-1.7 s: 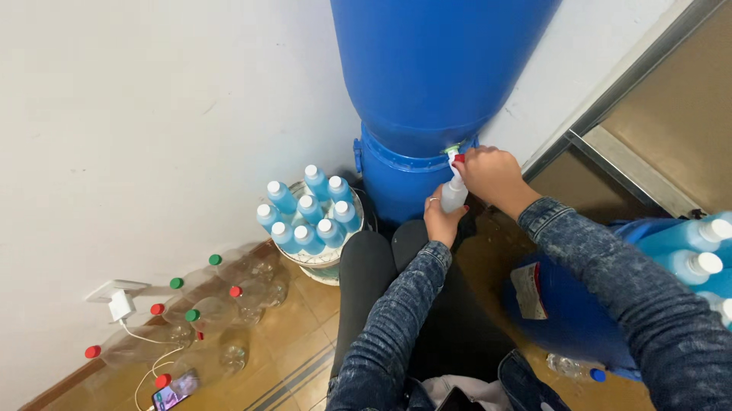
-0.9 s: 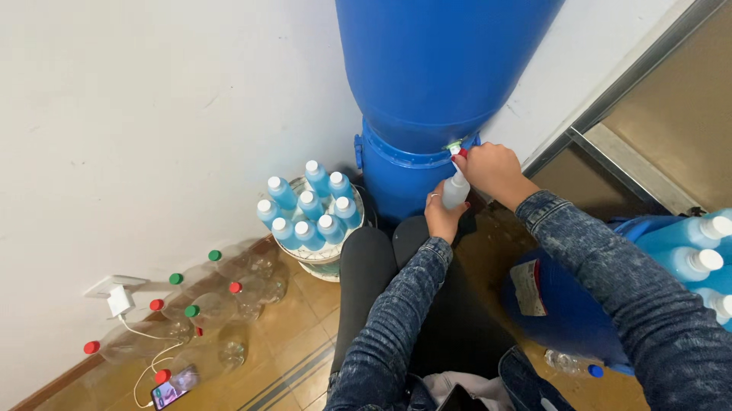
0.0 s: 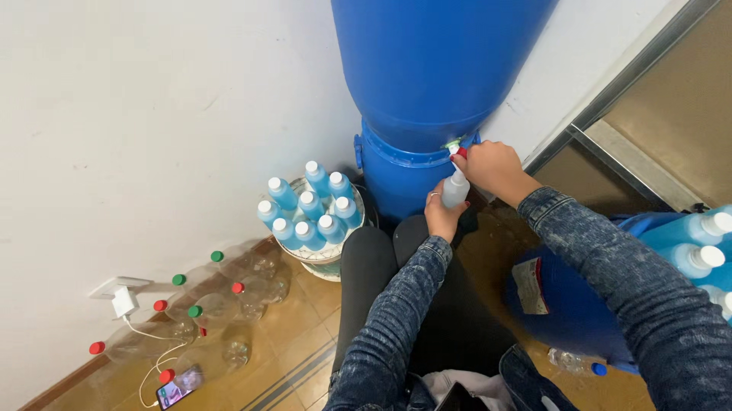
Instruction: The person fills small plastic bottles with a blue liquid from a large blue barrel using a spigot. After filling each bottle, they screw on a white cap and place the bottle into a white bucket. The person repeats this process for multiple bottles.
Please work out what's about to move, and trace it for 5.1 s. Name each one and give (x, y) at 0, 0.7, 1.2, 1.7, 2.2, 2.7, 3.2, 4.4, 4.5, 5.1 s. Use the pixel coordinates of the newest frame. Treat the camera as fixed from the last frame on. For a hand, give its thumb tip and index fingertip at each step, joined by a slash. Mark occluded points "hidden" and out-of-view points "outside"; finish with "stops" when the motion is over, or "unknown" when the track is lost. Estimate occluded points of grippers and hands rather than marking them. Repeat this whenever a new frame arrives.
right hand: (456, 158)/(478, 167) (454, 160)/(477, 170) (453, 158)/(477, 167) (452, 161)/(476, 170) (453, 161)/(476, 171) (451, 161)/(475, 169) (452, 157)/(476, 165) (452, 167)/(471, 163) (451, 170)/(471, 165) (473, 162)/(478, 159)

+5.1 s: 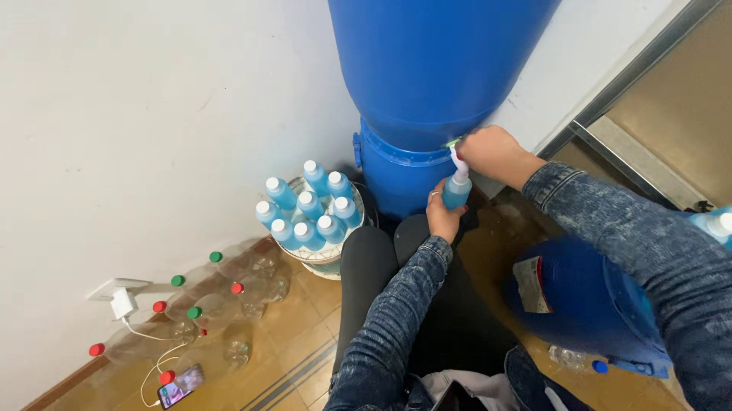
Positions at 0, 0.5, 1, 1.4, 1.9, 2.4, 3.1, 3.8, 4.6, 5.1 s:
small plastic bottle: (456, 192) (456, 189) (466, 203) (482, 220) (484, 224) (483, 222) (483, 219) (296, 134) (283, 175) (287, 179)
white bottle cap: hidden hidden (508, 178) (503, 205) (499, 209) (494, 214) (493, 211) (310, 117) (279, 165) (282, 171)
left hand: (465, 207)/(447, 178) (465, 206)/(445, 177) (471, 223)/(458, 191) (489, 239)/(482, 206) (490, 243)/(484, 207) (489, 237)/(482, 203) (491, 237)/(482, 202) (429, 225)/(431, 242) (456, 240)/(458, 246) (442, 245)/(436, 258)
right hand: (475, 160)/(480, 157) (471, 147)/(470, 150) (507, 183)/(490, 161) (503, 211)/(490, 200) (503, 219)/(488, 219) (503, 221)/(489, 212) (495, 218)/(490, 204) (315, 121)/(293, 107) (297, 160)/(272, 166) (297, 170)/(277, 171)

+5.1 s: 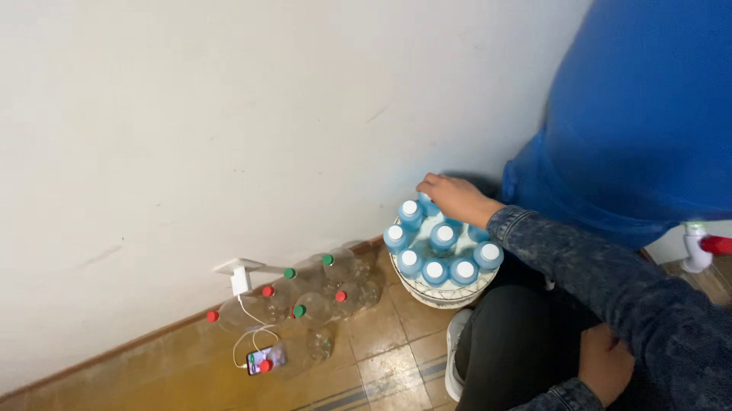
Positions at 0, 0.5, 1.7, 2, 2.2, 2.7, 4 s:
small plastic bottle: (429, 203) (464, 232) stops
white bottle cap: (426, 194) (460, 219) stops
left hand: (620, 338)/(613, 356) (627, 339)/(634, 349) outside/(688, 309) outside outside/(728, 339) outside outside
right hand: (443, 197)/(420, 193) (544, 331)/(523, 316) outside outside outside outside outside

